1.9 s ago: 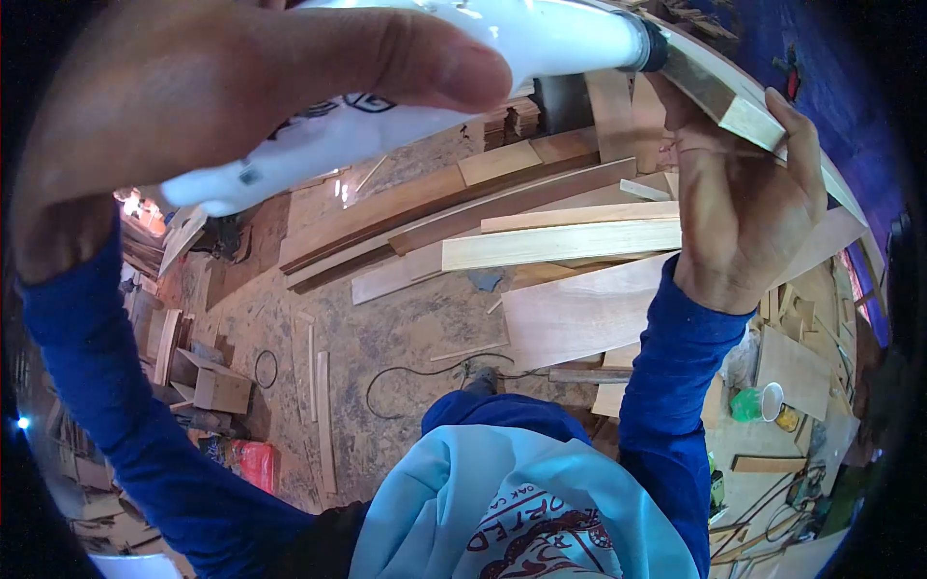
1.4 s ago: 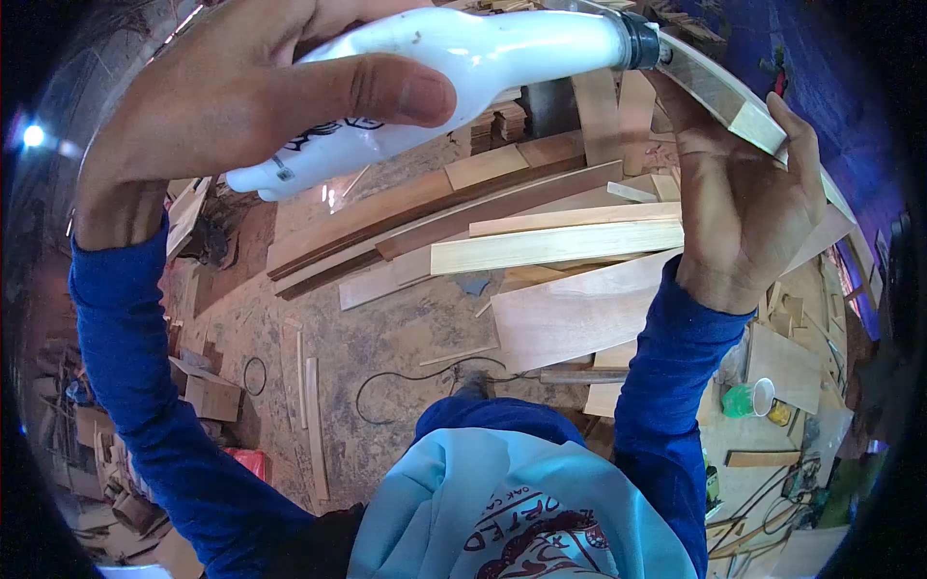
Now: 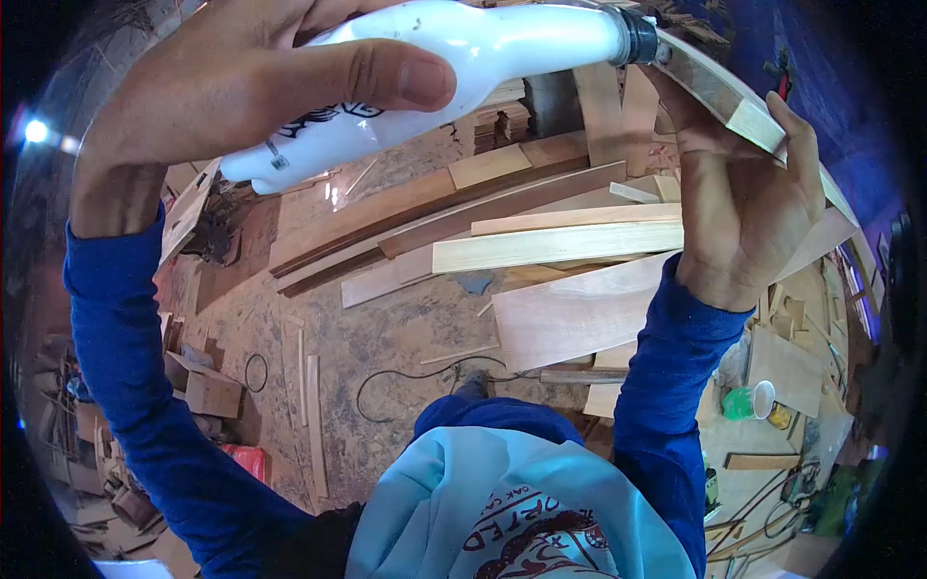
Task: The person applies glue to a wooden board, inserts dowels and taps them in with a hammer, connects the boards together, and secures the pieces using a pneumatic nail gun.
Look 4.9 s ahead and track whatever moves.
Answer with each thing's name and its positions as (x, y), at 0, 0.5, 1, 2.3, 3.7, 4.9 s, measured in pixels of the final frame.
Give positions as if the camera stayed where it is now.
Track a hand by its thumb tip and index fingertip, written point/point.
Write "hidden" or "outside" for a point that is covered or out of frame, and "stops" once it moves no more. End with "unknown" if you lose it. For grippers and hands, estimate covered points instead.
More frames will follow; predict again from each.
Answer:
white glue bottle with black cap: (449, 65) (468, 67) (478, 65) (456, 64) (455, 101) (467, 72)
long pale wooden board: (756, 104) (754, 106) (748, 106) (770, 99) (737, 110) (731, 121)
left hand: (522, 95)/(451, 82) (455, 101)/(444, 48) (458, 99)/(453, 44) (459, 106)/(443, 35) (512, 48)/(458, 46) (461, 91)/(466, 67)
right hand: (785, 102)/(731, 57) (790, 112)/(748, 67) (784, 113)/(742, 69) (796, 103)/(747, 54) (771, 121)/(756, 103) (809, 177)/(778, 122)

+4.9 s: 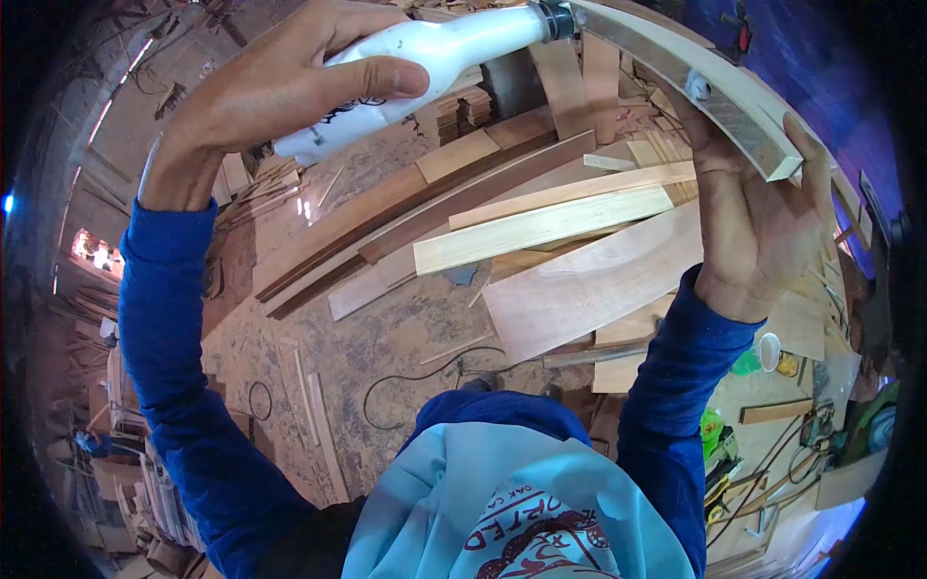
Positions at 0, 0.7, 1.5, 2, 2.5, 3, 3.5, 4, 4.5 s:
white glue bottle with black cap: (420, 65) (414, 60) (416, 73) (452, 119) (450, 115) (448, 113) (437, 133) (434, 77) (437, 239)
long pale wooden board: (717, 84) (722, 93) (704, 86) (740, 90) (709, 83) (694, 81) (669, 76) (621, 112) (633, 247)
left hand: (417, 88)/(419, 60) (423, 85)/(423, 43) (473, 43)/(419, 77) (424, 158)/(418, 94) (486, 174)/(452, 89) (516, 174)/(449, 88) (545, 175)/(459, 120) (525, 119)/(497, 69) (435, 253)/(453, 227)
right hand: (806, 139)/(766, 82) (809, 133)/(758, 79) (784, 121)/(752, 80) (777, 105)/(730, 57) (773, 109)/(732, 57) (778, 120)/(737, 73) (763, 111)/(738, 81) (702, 150)/(684, 135) (598, 297)/(595, 293)

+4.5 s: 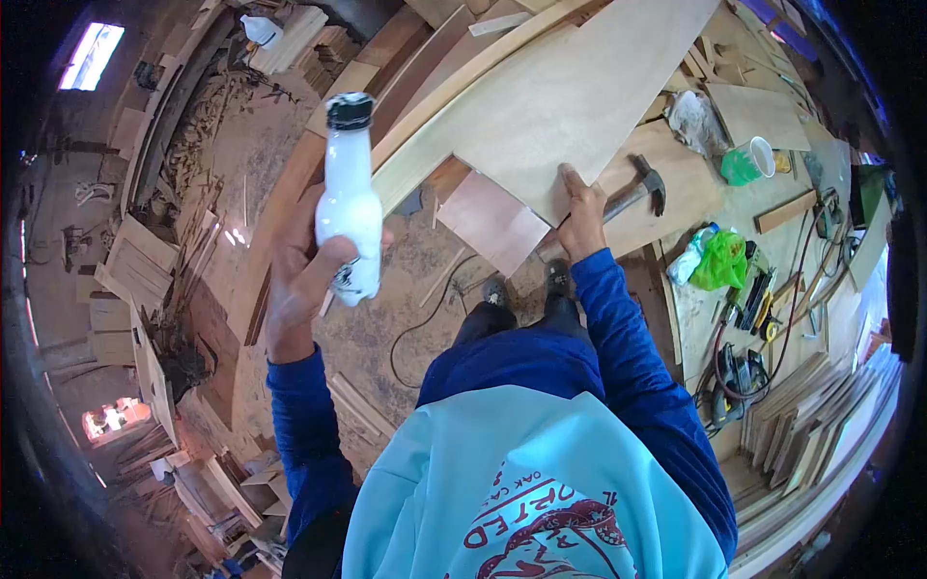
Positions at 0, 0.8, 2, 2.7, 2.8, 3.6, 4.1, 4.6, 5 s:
white glue bottle with black cap: (349, 210) (564, 176) (756, 200) (756, 200) (756, 200) (756, 200) hidden hidden hidden
long pale wooden board: (572, 94) (624, 85) (624, 85) (624, 85) (624, 85) (624, 85) (624, 85) (624, 85) (583, 108)
small wooden dowel: hidden hidden hidden (729, 260) (731, 258) (752, 241) (483, 231) (471, 192) (463, 170)
left hand: (351, 241)/(358, 186) (596, 216)/(600, 167) (732, 248)/(732, 243) (725, 253)/(730, 244) (727, 255)/(730, 246) (752, 250)/(756, 243) (467, 238)/(464, 237) (430, 236)/(432, 236) (452, 169)/(451, 179)
right hand: (567, 165)/(561, 162) (582, 259)/(604, 207) (759, 229)/(772, 226) (733, 320)/(737, 317) (716, 318)/(722, 314) (731, 313)/(732, 314) (603, 152)/(600, 140) (547, 115)/(546, 101) (581, 166)/(579, 166)

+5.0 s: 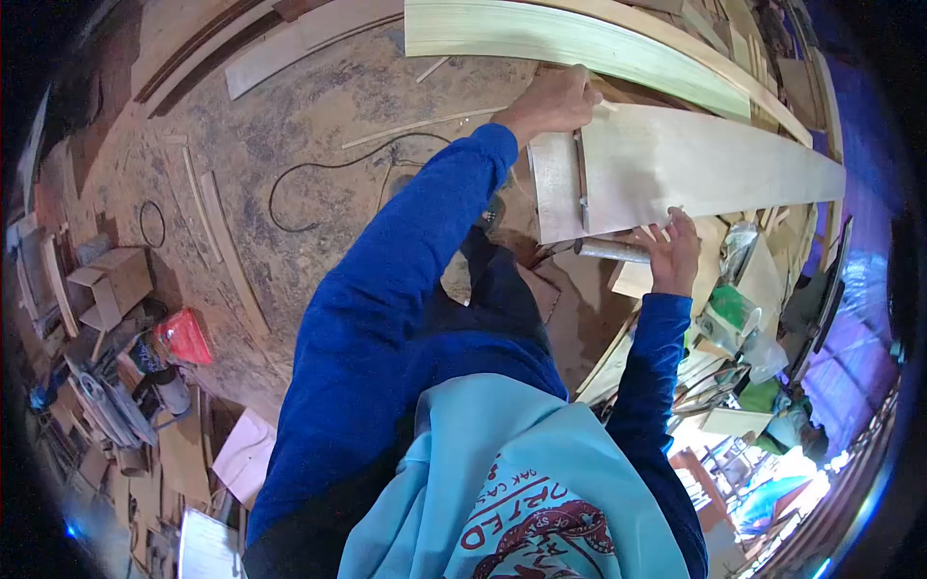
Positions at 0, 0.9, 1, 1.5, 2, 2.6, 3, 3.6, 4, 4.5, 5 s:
long pale wooden board: (702, 162) (654, 167) (655, 163) stops
small wooden dowel: (604, 106) (514, 104) (485, 91) (478, 163) stops
small wooden dowel: hidden hidden hidden (616, 195) (620, 196) (621, 196) (605, 210) (470, 224) (487, 218) (489, 216) (477, 230)
left hand: (598, 95)/(577, 96) (498, 97)/(482, 97) (462, 95)/(454, 99) (458, 162)/(457, 171) (454, 160)/(453, 168) (462, 160)/(454, 161) (441, 187)/(433, 185) (455, 229)/(460, 229) (474, 217)/(483, 215) (473, 220)/(484, 214) (467, 236)/(472, 227)
right hand: (680, 214)/(671, 206) (602, 233)/(595, 237) (617, 216)/(610, 222) (615, 177)/(614, 187) (619, 177)/(615, 187) (621, 177)/(618, 188) (613, 187)/(605, 187) (568, 239)/(571, 225) (581, 226)/(582, 219) stops

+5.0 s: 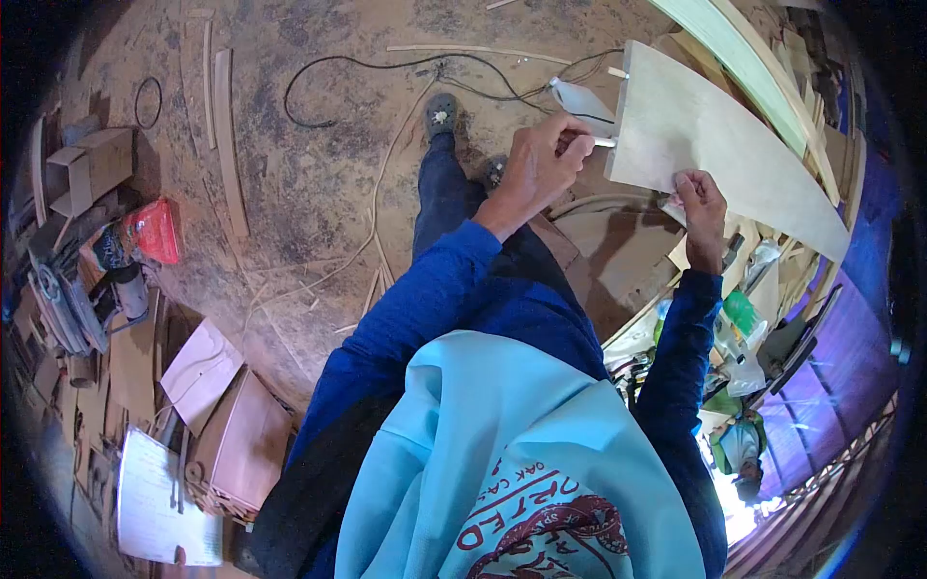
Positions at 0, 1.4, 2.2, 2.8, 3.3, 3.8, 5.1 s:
claw hammer with wooden handle: (689, 233) (689, 233) (703, 235) (514, 134) (544, 148) (526, 223) (695, 279)
left hand: (591, 145)/(591, 138) (588, 139)/(592, 139) (702, 257)/(716, 244) (553, 159)/(554, 145) (574, 156)/(556, 111) (548, 227)/(524, 186) (687, 333)/(716, 313)
right hand: (680, 177)/(677, 175) (653, 176)/(701, 134) (599, 326)/(604, 321) (668, 169)/(709, 121) (667, 162)/(703, 111) (664, 158)/(701, 109) (716, 304)/(711, 286)

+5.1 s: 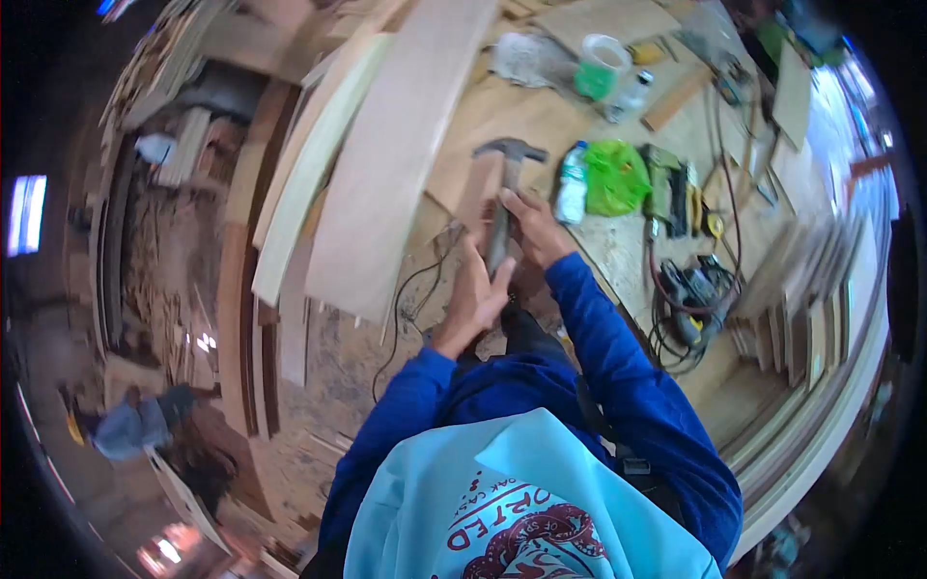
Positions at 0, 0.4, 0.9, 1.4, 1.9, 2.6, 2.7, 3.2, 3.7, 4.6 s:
claw hammer with wooden handle: (504, 200) (506, 170) stops
short wooden board: hidden hidden hidden (566, 296) (566, 287) (513, 399) (503, 406) (348, 416) (319, 416) (308, 404)
left hand: (508, 257)/(477, 225) (525, 177)/(519, 159) (551, 337)/(542, 334) (482, 335)/(481, 329) (551, 275)/(553, 265) (466, 367)/(468, 358) (449, 379)/(451, 365) (301, 427)/(292, 412) (325, 460)/(334, 452) (312, 446)/(318, 443)
right hand: (503, 192)/(489, 196) (589, 326)/(586, 324) (594, 383)/(590, 381) (534, 380)/(534, 380) (575, 298)/(581, 295) (536, 404)/(535, 391) (529, 410)/(530, 395) (415, 389)/(409, 374) (365, 394)/(362, 388) (367, 349)/(367, 332)

